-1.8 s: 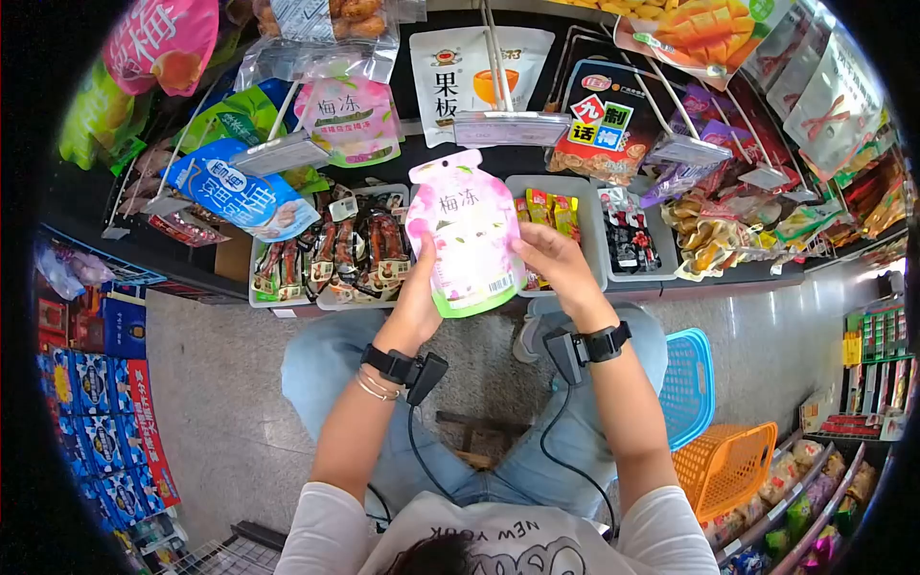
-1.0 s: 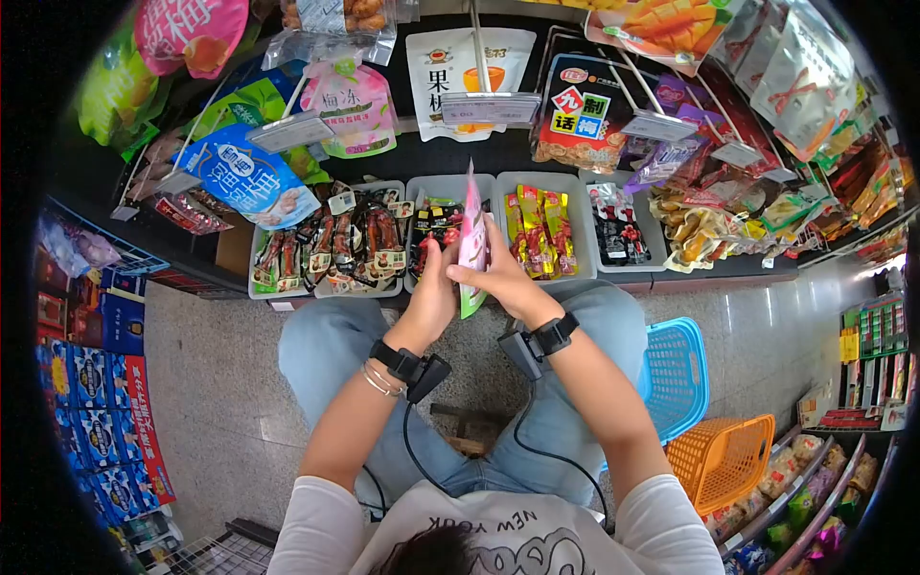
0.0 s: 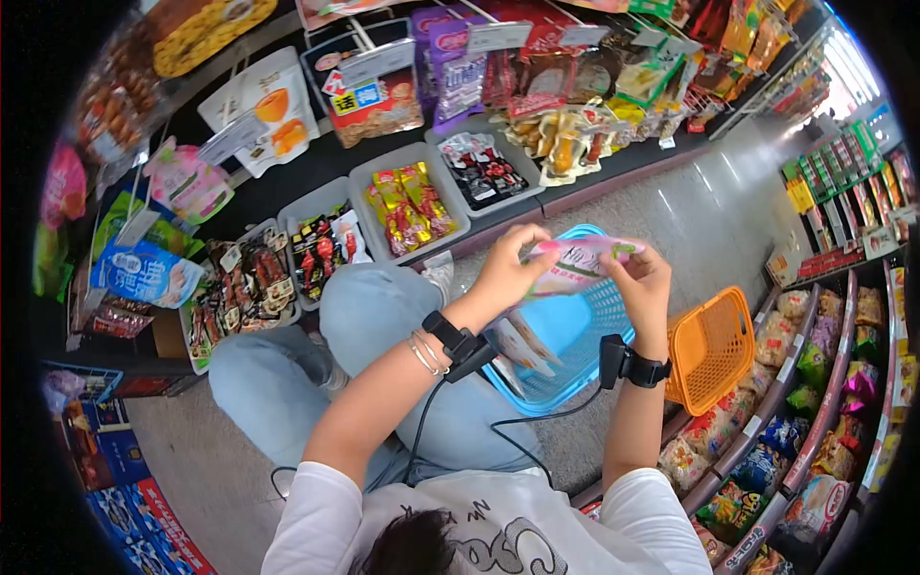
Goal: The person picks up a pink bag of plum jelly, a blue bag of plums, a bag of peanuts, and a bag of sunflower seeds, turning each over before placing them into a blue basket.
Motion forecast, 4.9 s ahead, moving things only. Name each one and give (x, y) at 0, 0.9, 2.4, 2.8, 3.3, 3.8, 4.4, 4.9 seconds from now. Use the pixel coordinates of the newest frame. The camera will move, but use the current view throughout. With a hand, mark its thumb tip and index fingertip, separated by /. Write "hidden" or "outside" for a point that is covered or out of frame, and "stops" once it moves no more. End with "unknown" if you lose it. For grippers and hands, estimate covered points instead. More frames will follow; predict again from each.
pink plum jelly pouch: (575, 266) (552, 305) (498, 324) hidden hidden hidden hidden hidden
left hand: (555, 257)/(548, 249) (539, 280)/(532, 293) (479, 227)/(481, 222) (257, 222)/(262, 214) (183, 232)/(184, 228) (181, 233)/(185, 226) (186, 227)/(189, 224) (182, 235)/(189, 233)
right hand: (605, 260)/(611, 242) (564, 307)/(564, 306) (485, 240)/(483, 227) (281, 241)/(276, 228) (226, 213)/(226, 197) (213, 206)/(224, 180) (211, 195)/(227, 164) (215, 192)/(218, 183)

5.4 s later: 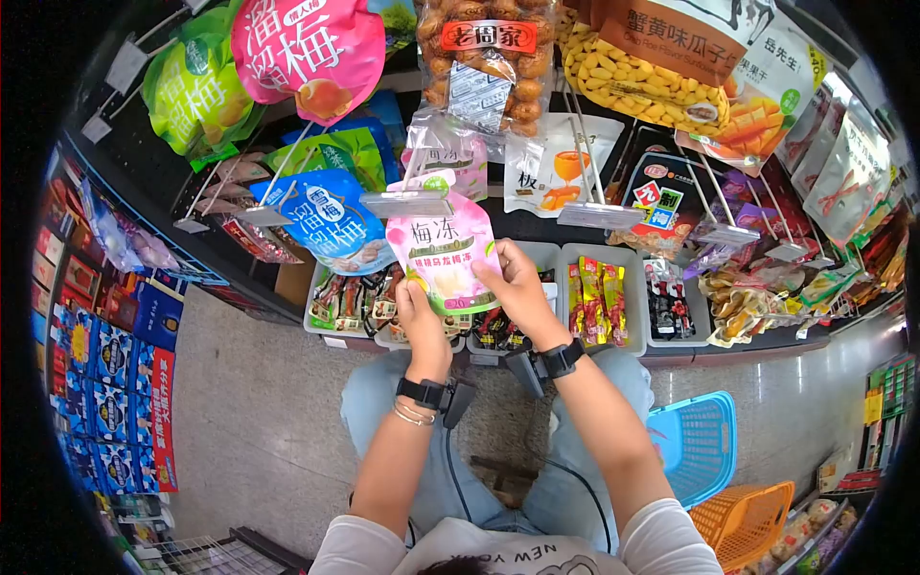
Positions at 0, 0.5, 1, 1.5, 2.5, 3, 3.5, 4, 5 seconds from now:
pink plum jelly pouch: (443, 244) (502, 287) (535, 315) (532, 316) (523, 312) (571, 335) (757, 406) (740, 468) (701, 425)
left hand: (411, 282)/(424, 279) (457, 313)/(471, 314) (503, 312)/(510, 313) (499, 310)/(503, 307) (504, 307)/(514, 301) (564, 347)/(565, 330) (717, 437)/(747, 380) (731, 456)/(730, 452) (708, 417)/(706, 415)
right hand: (475, 267)/(479, 258) (517, 322)/(519, 300) (546, 324)/(545, 315) (543, 330)/(536, 321) (554, 315)/(554, 298) (550, 389)/(575, 328) (744, 417)/(741, 397) (741, 475)/(744, 468) (703, 429)/(703, 426)

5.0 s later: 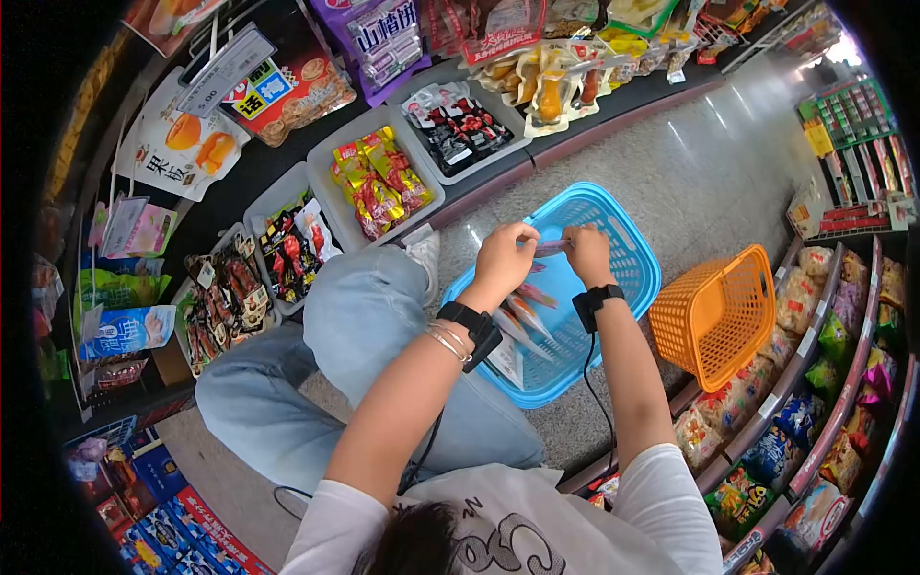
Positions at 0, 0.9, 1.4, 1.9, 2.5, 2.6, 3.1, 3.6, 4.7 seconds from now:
pink plum jelly pouch: (549, 247) (528, 263) (448, 418) stops
blue bag of plums: (126, 331) (126, 331) (126, 331) (126, 331) (124, 327) (125, 327) (126, 332) (127, 329) (180, 333)
left hand: (536, 240)/(534, 237) (514, 239)/(511, 235) (435, 224)/(434, 208) (161, 326)/(163, 312) (129, 361)/(134, 357) (123, 360)/(128, 354) (121, 353)/(127, 338) (123, 357)/(128, 345) (171, 366)/(174, 354)
right hand: (569, 244)/(566, 241) (551, 261)/(553, 248) (448, 259)/(449, 231) (167, 362)/(158, 340) (150, 329)/(148, 310) (151, 326)/(150, 304) (144, 340)/(138, 315) (144, 324)/(149, 323) (194, 319)/(196, 322)

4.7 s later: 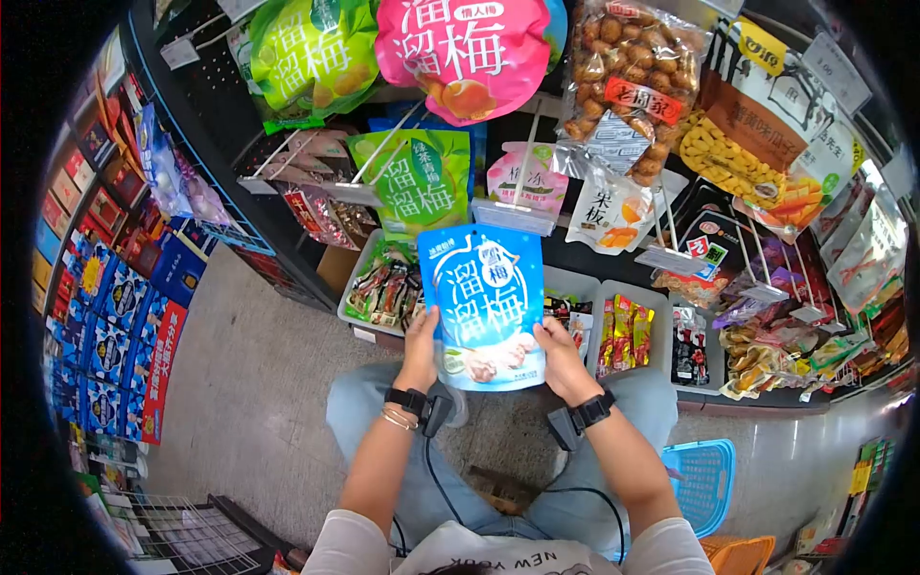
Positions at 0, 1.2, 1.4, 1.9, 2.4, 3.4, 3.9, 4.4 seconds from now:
blue bag of plums: (484, 306) (565, 353) (572, 329) (563, 331) (568, 353) (761, 472) (722, 510) (722, 492)
left hand: (435, 309)/(445, 305) (570, 366)/(526, 330) (606, 392)/(566, 336) (555, 332)/(564, 331) (542, 329)/(549, 327) (782, 461)/(775, 459) (736, 496)/(735, 492) (725, 464)/(725, 456)
right hand: (535, 326)/(528, 327) (595, 376)/(584, 375) (576, 381)/(580, 364) (570, 379)/(589, 349) (625, 350)/(620, 348) (785, 508)/(790, 499) (745, 533)/(752, 527) (752, 505)/(753, 501)

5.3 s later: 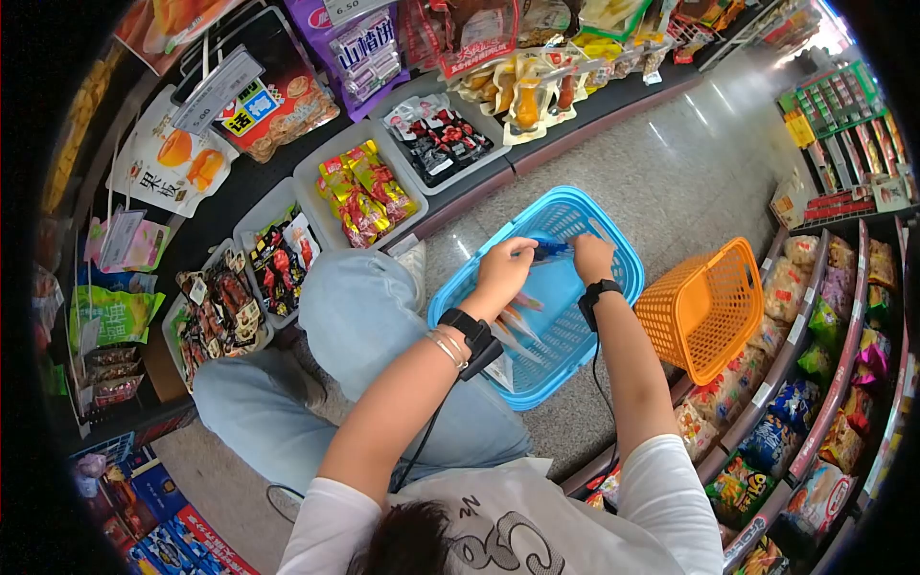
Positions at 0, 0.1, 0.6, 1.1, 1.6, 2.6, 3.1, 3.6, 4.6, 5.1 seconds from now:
green bag of plums: (116, 315) (116, 315) (116, 315) (116, 315) (116, 315) (118, 316) (128, 364) (154, 377) (220, 322) (207, 309)
left hand: (531, 250)/(535, 245) (525, 248)/(529, 243) (499, 234)/(504, 229) (203, 273)/(212, 252) (131, 348)/(135, 338) (119, 353)/(125, 342) (130, 383)/(130, 370) (153, 405)/(152, 392) (208, 355)/(204, 340) (226, 319)/(197, 319)
right hand: (580, 245)/(573, 242) (578, 247)/(572, 241) (528, 241)/(530, 229) (206, 321)/(198, 303) (160, 333)/(161, 326) (133, 319)/(131, 305) (136, 379)/(134, 373) (163, 401)/(161, 390) (238, 358)/(233, 335) (262, 356)/(253, 328)

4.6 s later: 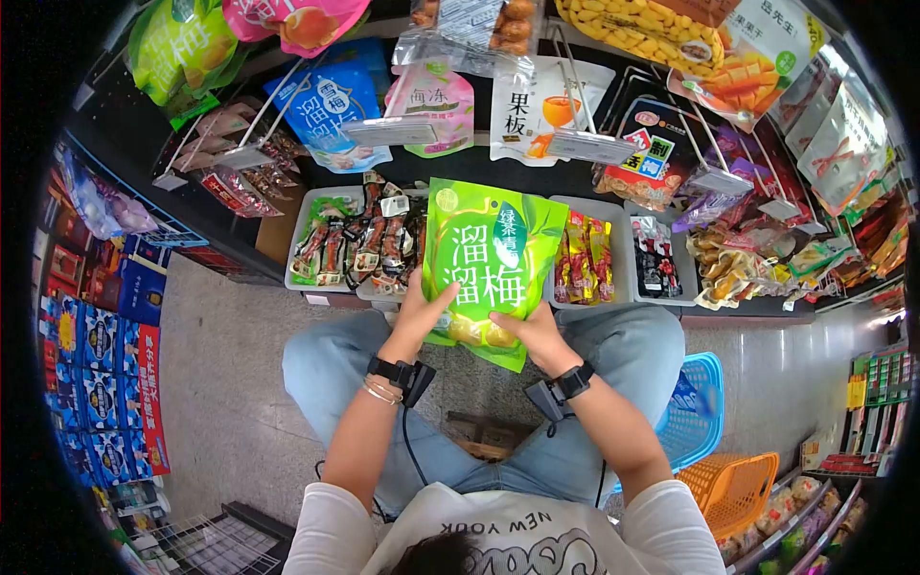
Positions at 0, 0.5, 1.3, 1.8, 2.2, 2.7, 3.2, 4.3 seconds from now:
green bag of plums: (489, 270) (476, 247) (502, 234) (529, 260) (644, 323) (797, 418) (739, 443) (754, 391)
left hand: (459, 285)/(436, 263) (523, 280)/(470, 247) (471, 234)/(483, 235) (474, 231)/(487, 227) (597, 289)/(609, 270) (798, 408)/(804, 384) (730, 425)/(734, 417) (711, 406)/(713, 394)
right hand: (495, 315)/(497, 291) (485, 324)/(494, 297) (512, 282)/(540, 245) (580, 268)/(582, 258) (680, 348)/(684, 324) (792, 448)/(801, 433) (737, 471)/(741, 465) (773, 400)/(769, 393)

